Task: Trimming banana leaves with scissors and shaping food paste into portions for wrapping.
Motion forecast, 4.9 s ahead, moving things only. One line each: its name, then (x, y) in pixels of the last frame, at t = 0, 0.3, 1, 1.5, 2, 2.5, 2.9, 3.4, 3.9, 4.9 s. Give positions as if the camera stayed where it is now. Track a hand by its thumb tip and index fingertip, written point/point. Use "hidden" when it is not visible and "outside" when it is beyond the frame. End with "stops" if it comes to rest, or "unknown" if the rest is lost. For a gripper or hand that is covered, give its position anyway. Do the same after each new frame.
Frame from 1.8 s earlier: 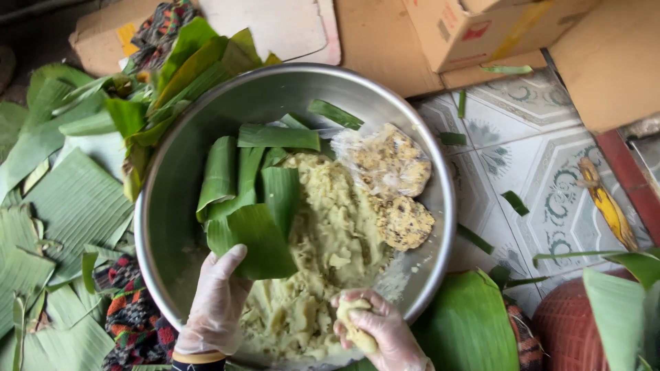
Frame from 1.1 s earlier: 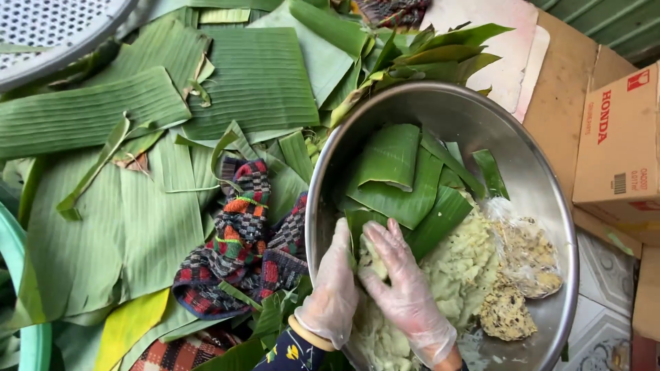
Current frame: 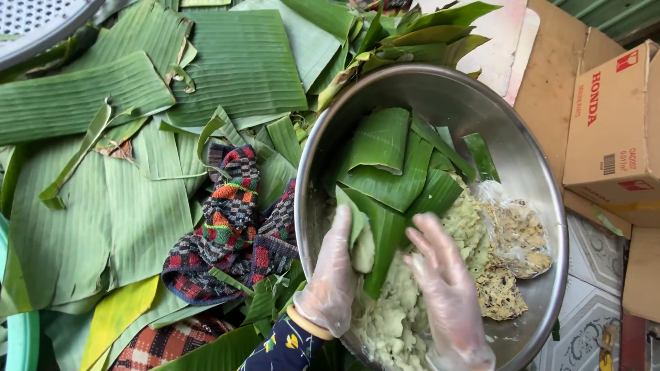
broad banana leaf piece: (377, 237) (361, 226) (353, 237) (366, 247) (347, 258) hidden hidden hidden hidden hidden
left hand: (344, 205)/(362, 236) (351, 211)/(365, 214) (342, 207)/(357, 230) (353, 212)/(363, 233) (312, 181)/(344, 222) (162, 239)/(146, 187) (354, 208)/(361, 193) (355, 215)/(367, 199) (327, 203)/(366, 196) (354, 219)/(359, 213)
right hand: (415, 256)/(428, 215) (363, 257)/(375, 234) (351, 256)/(358, 229) (366, 260)/(373, 240) unknown

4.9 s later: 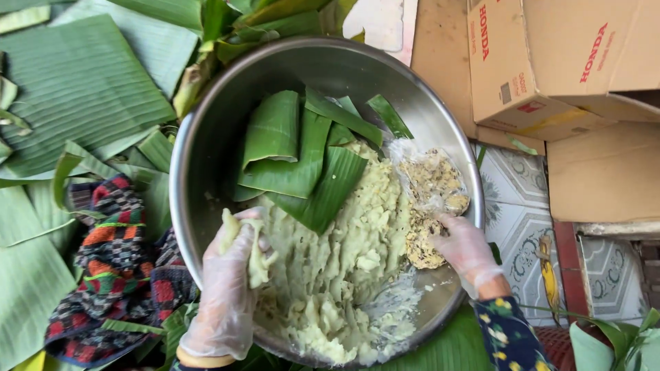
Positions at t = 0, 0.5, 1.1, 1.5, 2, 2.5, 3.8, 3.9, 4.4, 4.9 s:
pale dough portion: (247, 247) (257, 232) (256, 232) (257, 230) (268, 247) (255, 249) (295, 238) (289, 223) (292, 198) (282, 172)
curled banana leaf piece: (272, 130) (272, 130) (272, 130) (272, 130) (272, 130) (272, 130) (272, 130) (272, 130) (270, 117) (271, 119)
left hand: (252, 221)/(259, 213) (266, 229)/(259, 203) (230, 214)/(267, 202) (249, 219)/(259, 201) (222, 225)/(246, 200) (237, 227)/(254, 205) (228, 225)/(254, 201) (235, 219)/(256, 200) (230, 217)/(245, 199) (231, 213)/(247, 198)
right hand: (425, 239)/(429, 216) (423, 237)/(423, 224) (260, 252)/(261, 215) (276, 235)/(280, 203) (280, 247)/(282, 192) (266, 259)/(264, 241) (301, 206)/(281, 204) (300, 179)/(270, 185) (288, 161)/(273, 163) (292, 149)/(288, 149)

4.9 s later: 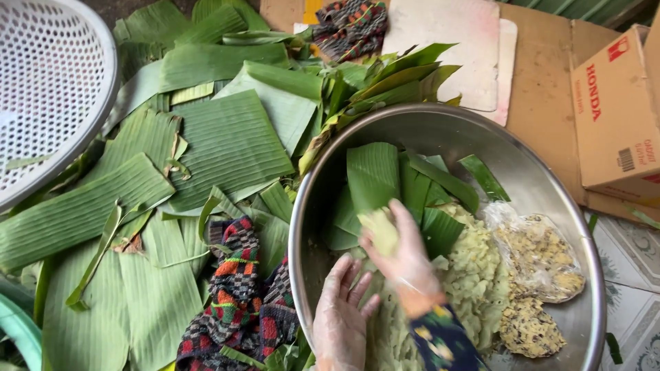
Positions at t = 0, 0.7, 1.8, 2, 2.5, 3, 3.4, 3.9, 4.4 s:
pale dough portion: (379, 231) outside (379, 336) (382, 343) (394, 363) (395, 330) hidden hidden hidden
curled banana leaf piece: (373, 180) (381, 314) (393, 311) (378, 297) (419, 350) (407, 319) (379, 314) (383, 317) (379, 333)
narrow banana leaf strip: hidden hidden hidden hidden hidden (493, 245) (528, 268) stops
left hand: (337, 269)/(348, 255) (372, 304)/(371, 280) (362, 292)/(378, 291) (351, 292)/(368, 296) (387, 307)/(408, 299) (380, 297)/(388, 302) (375, 302)/(374, 286) (370, 301)/(370, 286) (366, 301)/(391, 304)
right hand: (393, 211)/(386, 210) (466, 364)/(440, 358) (426, 361)/(385, 338) (389, 370)/(360, 330) (440, 358)/(411, 299) (454, 300)/(477, 252) (376, 347)/(375, 304) (392, 341)/(392, 310) (381, 330)/(361, 312)

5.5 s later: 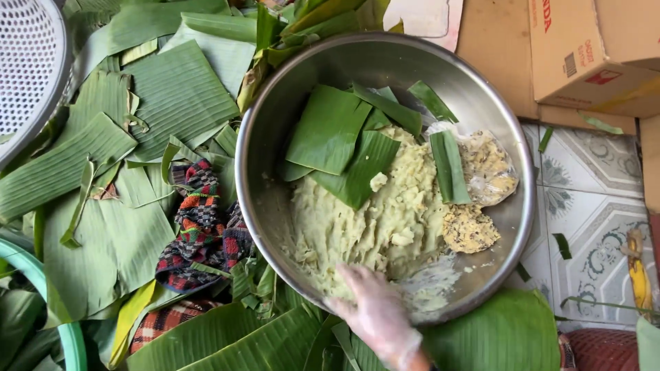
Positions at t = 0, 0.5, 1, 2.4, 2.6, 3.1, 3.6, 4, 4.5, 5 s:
pale dough portion: hidden hidden (328, 229) (331, 209) (326, 225) (323, 231) (339, 225) (352, 228) (338, 225) (336, 222)
right hand: (334, 289)/(344, 262) (332, 308)/(332, 307) (326, 254)/(329, 209) (335, 245)/(330, 236) (414, 222)/(407, 208) (467, 221)/(462, 208) (460, 217)/(456, 211) (407, 229)/(401, 225) (339, 228)/(333, 221) (359, 230)/(358, 206)

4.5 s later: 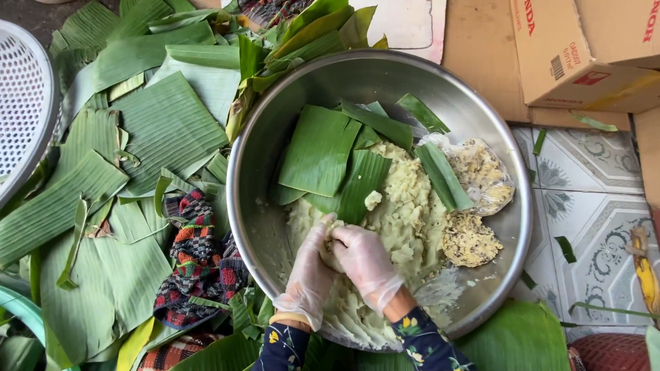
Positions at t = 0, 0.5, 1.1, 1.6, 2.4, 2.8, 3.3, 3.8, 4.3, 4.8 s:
pale dough portion: (331, 244) (329, 241) (326, 242) (320, 233) (319, 245) (322, 258) (363, 284) (404, 306) (411, 296) (409, 307)
dark ribbed banana leaf piece: (361, 184) (361, 184) (361, 184) (361, 184) (361, 184) (361, 184) (361, 184) (361, 184) (361, 184) (371, 240)
left hand: (321, 222)/(330, 212) (320, 226)/(321, 212) (317, 224)/(320, 210) (316, 226)/(320, 213) (302, 229)/(319, 206) (321, 234)/(321, 214) (326, 249)/(359, 219) (344, 220)/(345, 208) (348, 269)/(362, 260) (391, 242)/(379, 219)
right hand: (333, 247)/(326, 241) (352, 249)/(350, 225) (446, 233)/(447, 231) (331, 250)/(330, 241) (320, 254)/(315, 221) (325, 260)/(323, 251) (365, 286)/(364, 254) (414, 292)/(406, 283) (426, 280)/(414, 270) (415, 291)/(409, 276)

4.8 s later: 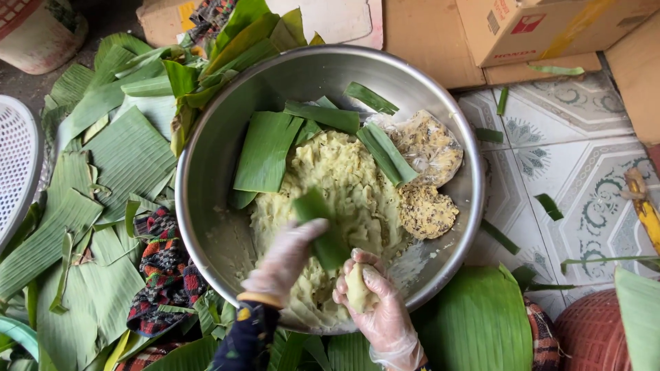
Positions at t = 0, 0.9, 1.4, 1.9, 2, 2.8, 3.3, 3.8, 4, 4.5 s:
pale dough portion: (358, 288) (262, 238) hidden hidden hidden hidden hidden hidden hidden hidden
dark ribbed banana leaf piece: (322, 229) (256, 250) (286, 233) (292, 234) (277, 236) (286, 238) (275, 242) (278, 256) (288, 261) (280, 272)
left hand: (324, 225)/(321, 207) (220, 227)/(255, 211) (240, 225)/(280, 220) (238, 225)/(276, 222) (227, 228)/(265, 226) (275, 228)/(280, 220) (257, 231)/(268, 228) (228, 233)/(254, 230) (252, 230)/(273, 228) (236, 228)/(254, 253)
right hand: (362, 271)/(356, 257) (259, 240)/(253, 220) (298, 293)/(279, 266) (294, 273)/(270, 245) (294, 279)/(270, 248) (287, 246)/(294, 251) (279, 260)/(295, 280) (272, 277)/(279, 260) (271, 273)/(278, 248) (270, 285)/(293, 257)

